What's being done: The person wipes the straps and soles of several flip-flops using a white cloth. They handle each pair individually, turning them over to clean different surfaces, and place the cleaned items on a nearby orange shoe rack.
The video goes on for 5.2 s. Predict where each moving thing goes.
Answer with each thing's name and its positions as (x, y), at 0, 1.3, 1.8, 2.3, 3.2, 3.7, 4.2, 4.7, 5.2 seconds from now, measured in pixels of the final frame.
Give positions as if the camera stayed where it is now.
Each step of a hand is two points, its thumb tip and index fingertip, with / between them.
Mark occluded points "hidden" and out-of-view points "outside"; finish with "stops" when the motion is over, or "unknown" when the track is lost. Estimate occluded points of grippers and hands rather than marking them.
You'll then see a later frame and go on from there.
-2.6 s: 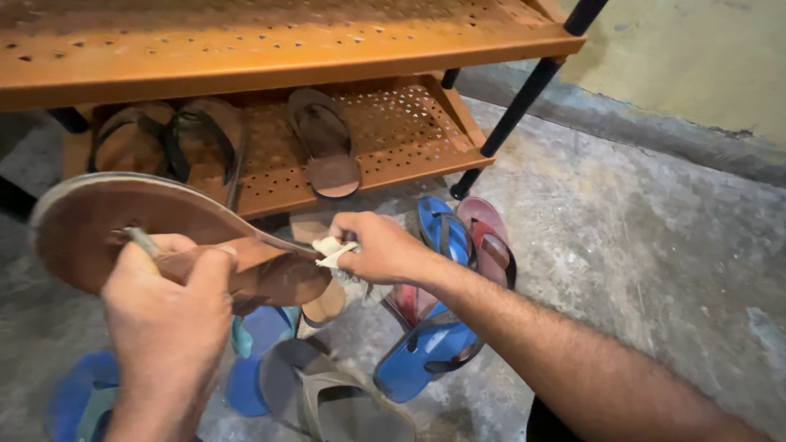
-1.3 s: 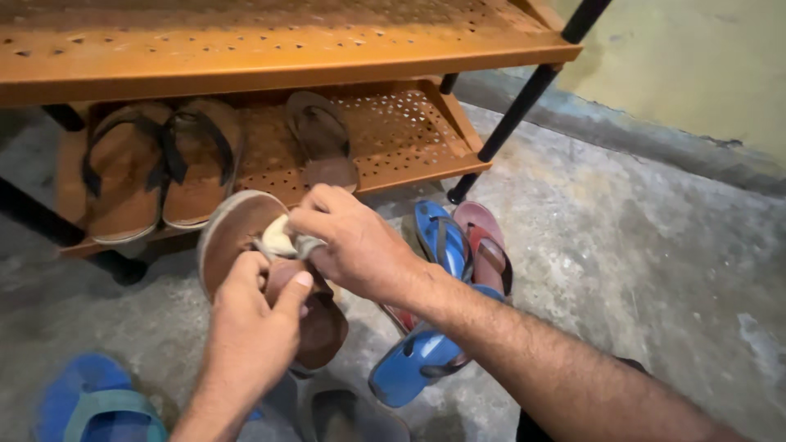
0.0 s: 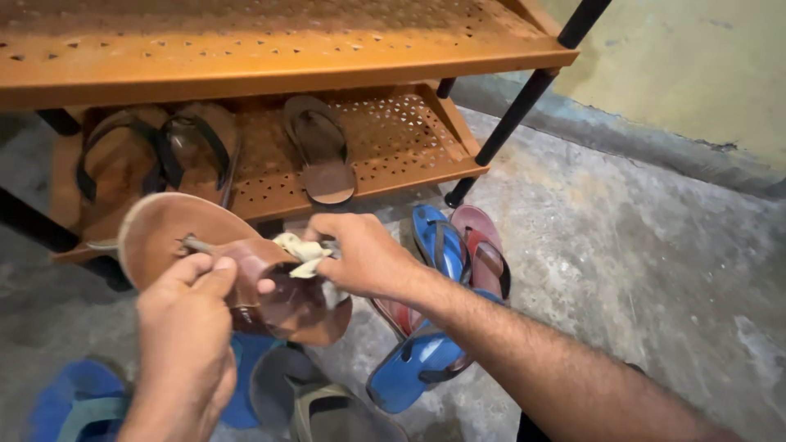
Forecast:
white cloth: (305, 255) (346, 288) (296, 287) (283, 282) (265, 282) (262, 285) (252, 303) (260, 298) (240, 303)
brown leather sandal: (233, 270) (285, 293) (291, 286) (284, 284) (266, 305) (269, 297) (262, 324) (239, 301) (218, 309)
left hand: (227, 258)/(241, 249) (312, 324)/(286, 242) (281, 291)/(251, 258) (274, 289)/(242, 268) (287, 309)/(260, 257) (278, 303)/(257, 266) (260, 302)/(249, 281) (232, 297)/(226, 276) (209, 300)/(204, 286)
right hand: (313, 259)/(307, 242) (327, 254)/(323, 244) (307, 282)/(298, 261) (305, 283)/(298, 262) (282, 285)/(275, 265) (271, 289)/(262, 279) (269, 308)/(241, 266) (325, 286)/(330, 281) (456, 243)/(446, 242)

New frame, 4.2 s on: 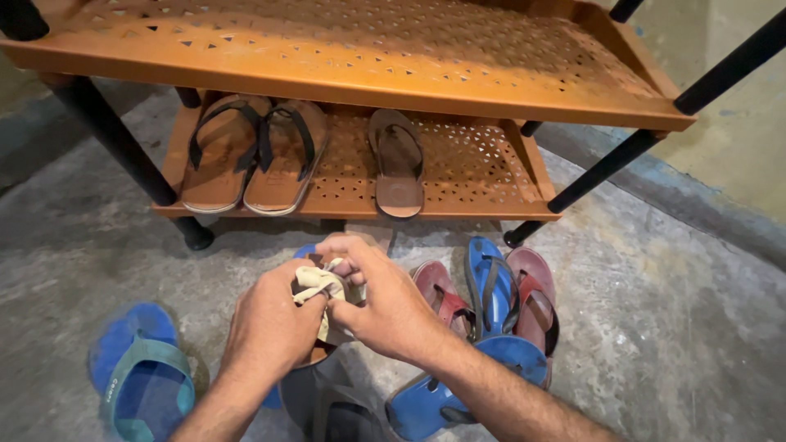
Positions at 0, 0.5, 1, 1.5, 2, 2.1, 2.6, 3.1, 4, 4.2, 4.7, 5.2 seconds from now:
white cloth: (319, 292) (312, 293) (284, 296) (324, 322) (311, 319) (318, 321) (316, 306) (291, 326) (301, 320) (323, 345) (378, 343) (374, 302)
brown leather sandal: (322, 313) (299, 289) (273, 294) (317, 298) (321, 306) (328, 306) (322, 316) (312, 321) (329, 309) (320, 323) (321, 327) (327, 321)
blue flip-flop with dark straps: (457, 390) (457, 390) (457, 390) (457, 390) (455, 394) (459, 397) (461, 341) (436, 298) (451, 270) stops
blue flip-flop with teal straps: (141, 378) (141, 378) (141, 378) (141, 378) (141, 378) (141, 378) (141, 378) (141, 378) (141, 378) (141, 378) (185, 354) (225, 320)
blue flip-flop with teal straps: (289, 331) (289, 331) (289, 331) (289, 331) (289, 331) (289, 331) (289, 331) (289, 331) (289, 331) (289, 331) (289, 331) (293, 283)
left hand: (325, 292)/(319, 270) (303, 282)/(301, 260) (284, 279)/(281, 265) (336, 312)/(326, 298) (319, 314)/(316, 301) (321, 314)/(319, 297) (316, 301)/(308, 289) (302, 323)/(293, 307) (320, 329)/(300, 301) (312, 351)/(315, 326) (263, 346)/(251, 318) (272, 313)/(271, 307)
right hand: (335, 301)/(320, 256) (384, 292)/(389, 288) (518, 281)/(507, 276) (487, 327)/(471, 295) (483, 371)/(470, 361) (480, 377)/(463, 366) (464, 313)/(464, 309) (449, 282)/(438, 266) (346, 307)/(297, 269) (364, 319)/(352, 311) (392, 315)/(368, 316) (380, 324)/(366, 321)

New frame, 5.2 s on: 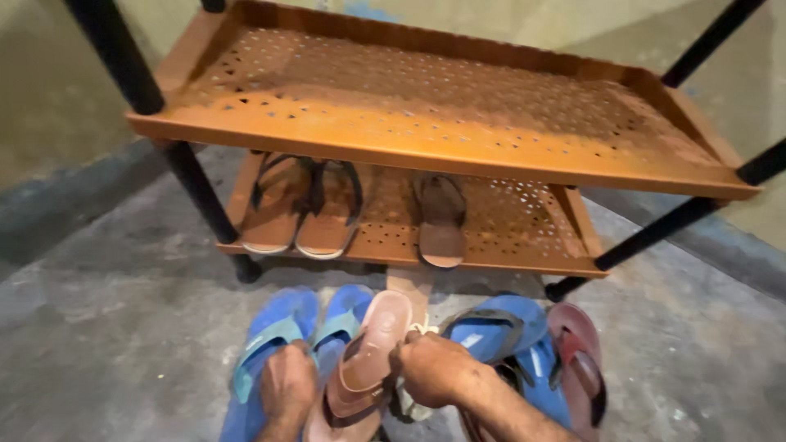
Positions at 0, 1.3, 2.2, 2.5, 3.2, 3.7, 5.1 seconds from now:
white cloth: (418, 368) (418, 368) (418, 368) (418, 368) (418, 368) (418, 368) (376, 361)
brown leather sandal: (366, 372) (374, 369) (344, 373) (282, 363) (266, 350) stops
blue flip-flop with dark straps: (494, 331) (494, 331) (494, 331) (494, 331) (486, 339) (433, 326) (491, 328)
blue flip-flop with dark straps: (538, 374) (538, 374) (538, 374) (538, 374) (538, 374) (503, 318) (520, 341)
blue flip-flop with teal straps: (268, 359) (179, 417) outside outside outside hidden hidden
grey flip-flop with tan sole: hidden hidden (418, 404) (403, 350) (340, 358) (320, 354) (326, 372)
grey flip-flop with tan sole: (411, 292) (411, 292) (411, 292) (411, 292) (411, 292) (411, 292) (401, 339)
left hand: (305, 353)/(305, 346) (243, 404)/(236, 403) (351, 385)/(338, 387) (360, 344)/(346, 347) (344, 351)/(324, 347) (326, 346)/(304, 340) (328, 367)/(313, 356)
right hand: (412, 377)/(398, 371) (397, 407)/(389, 400) (470, 398)/(468, 391) (441, 356)/(433, 340) (499, 360)/(482, 309) (457, 319)/(443, 313) (407, 311)/(404, 315)

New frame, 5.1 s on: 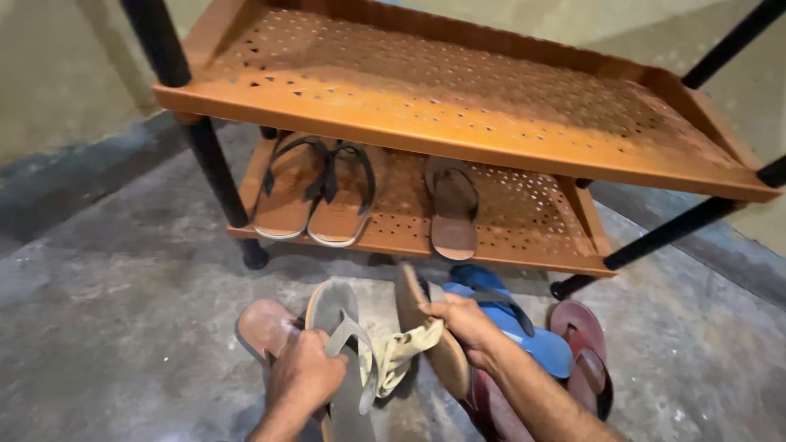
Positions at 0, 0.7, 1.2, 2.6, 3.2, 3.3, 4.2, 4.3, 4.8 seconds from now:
white cloth: (403, 352) hidden hidden (495, 333) (517, 299) (528, 298) (467, 309) (495, 285) (502, 307)
blue flip-flop with dark straps: (513, 331) (513, 331) (513, 331) (356, 302) (411, 270) (403, 260) (357, 272) (363, 288) (380, 300)
grey flip-flop with tan sole: (344, 362) (343, 322) (335, 330) hidden hidden hidden hidden hidden hidden
grey flip-flop with tan sole: (432, 331) (429, 358) (404, 363) hidden hidden hidden hidden hidden hidden
left hand: (346, 357)/(330, 346) (382, 335)/(370, 362) (374, 364)/(354, 377) (346, 327)/(323, 338) (362, 258)/(364, 278) (369, 260)/(356, 273) (368, 259)/(375, 260) (359, 260)/(370, 263) (368, 262)/(394, 269)
right hand: (423, 306)/(419, 310) (389, 382)/(379, 364) (402, 369)/(403, 349) (409, 339)/(408, 323) (424, 299)/(427, 295) (429, 294)/(432, 290) (448, 309)/(445, 295) (471, 282)/(479, 273) (410, 302)/(407, 277)

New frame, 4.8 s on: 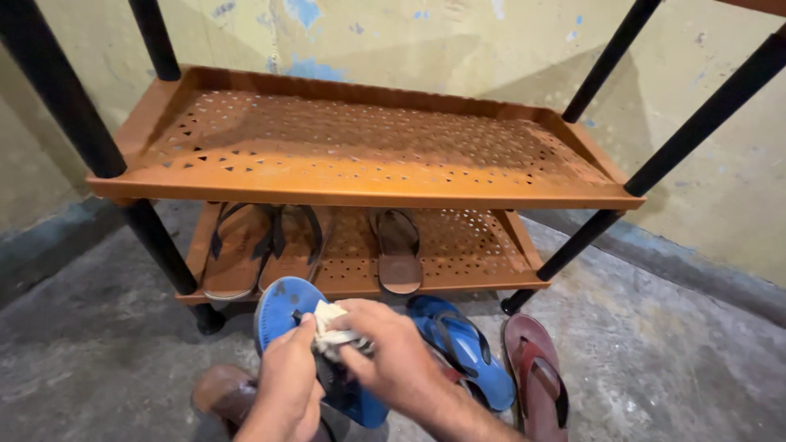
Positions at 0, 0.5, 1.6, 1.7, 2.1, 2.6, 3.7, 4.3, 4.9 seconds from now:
white cloth: (336, 330) (370, 349) (359, 344) (352, 351) (392, 376) (369, 366) (369, 346) (387, 364) (396, 366)
brown leather sandal: (239, 403) (239, 403) (239, 403) (239, 403) (239, 403) (239, 403) (239, 403) (239, 403) (278, 437)
blue flip-flop with dark straps: (317, 347) (310, 339) (314, 355) (327, 365) (308, 344) (339, 373) (319, 344) (324, 361) (372, 412)
left hand: (307, 314)/(333, 316) (281, 298)/(321, 308) (311, 324)/(323, 325) (319, 328)/(330, 326) (293, 320)/(325, 325) (313, 326)/(346, 336) (305, 313)/(334, 326) (327, 327)/(335, 337) (293, 399)/(280, 402)
right hand: (339, 344)/(333, 321) (379, 342)/(384, 331) (364, 349)/(359, 316) (358, 362)/(348, 328) (390, 360)/(386, 342) (366, 356)/(366, 334) (372, 344)/(372, 330) (390, 362)/(386, 337) (398, 362)/(391, 341)

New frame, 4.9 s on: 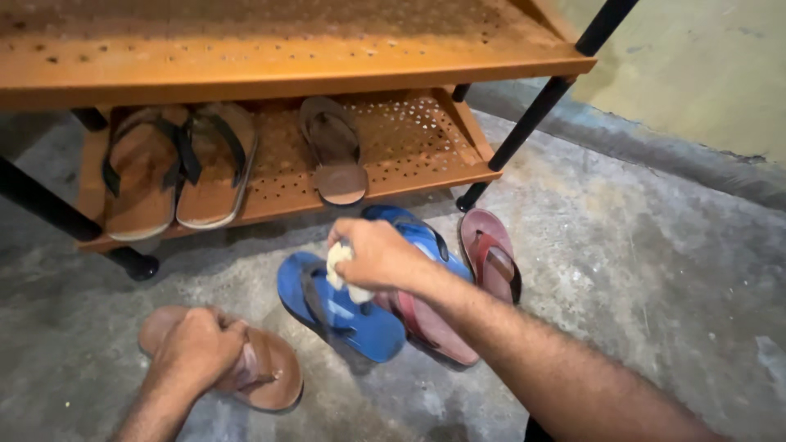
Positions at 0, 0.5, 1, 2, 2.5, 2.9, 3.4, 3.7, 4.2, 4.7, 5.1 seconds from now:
white cloth: (344, 270) (342, 273) (331, 276) (280, 247) (278, 236) (292, 224) (273, 213) (277, 217) (306, 228) (303, 242) (255, 250)
brown leather sandal: (231, 359) (246, 357) (269, 390) (200, 313) (184, 315) (164, 286) (157, 288) (163, 288) (203, 277) (210, 284) (219, 289)
left hand: (243, 321)/(232, 326) (261, 363)/(247, 356) (299, 379)/(289, 379) (241, 245)/(258, 229) (233, 238)/(252, 223) (162, 224)/(226, 217) (196, 225)/(237, 200) (225, 219)/(251, 199) (249, 230)/(262, 210) (256, 243)/(261, 225) (321, 268)/(314, 250)
right hand: (345, 266)/(336, 246) (349, 260)/(326, 227) (338, 263)/(328, 227) (298, 246)/(286, 222) (294, 244)/(275, 218) (314, 236)/(296, 212) (289, 238)/(283, 213) (293, 243)/(282, 217) (320, 242)/(303, 206) (320, 244)/(304, 221) (294, 262)/(250, 240)

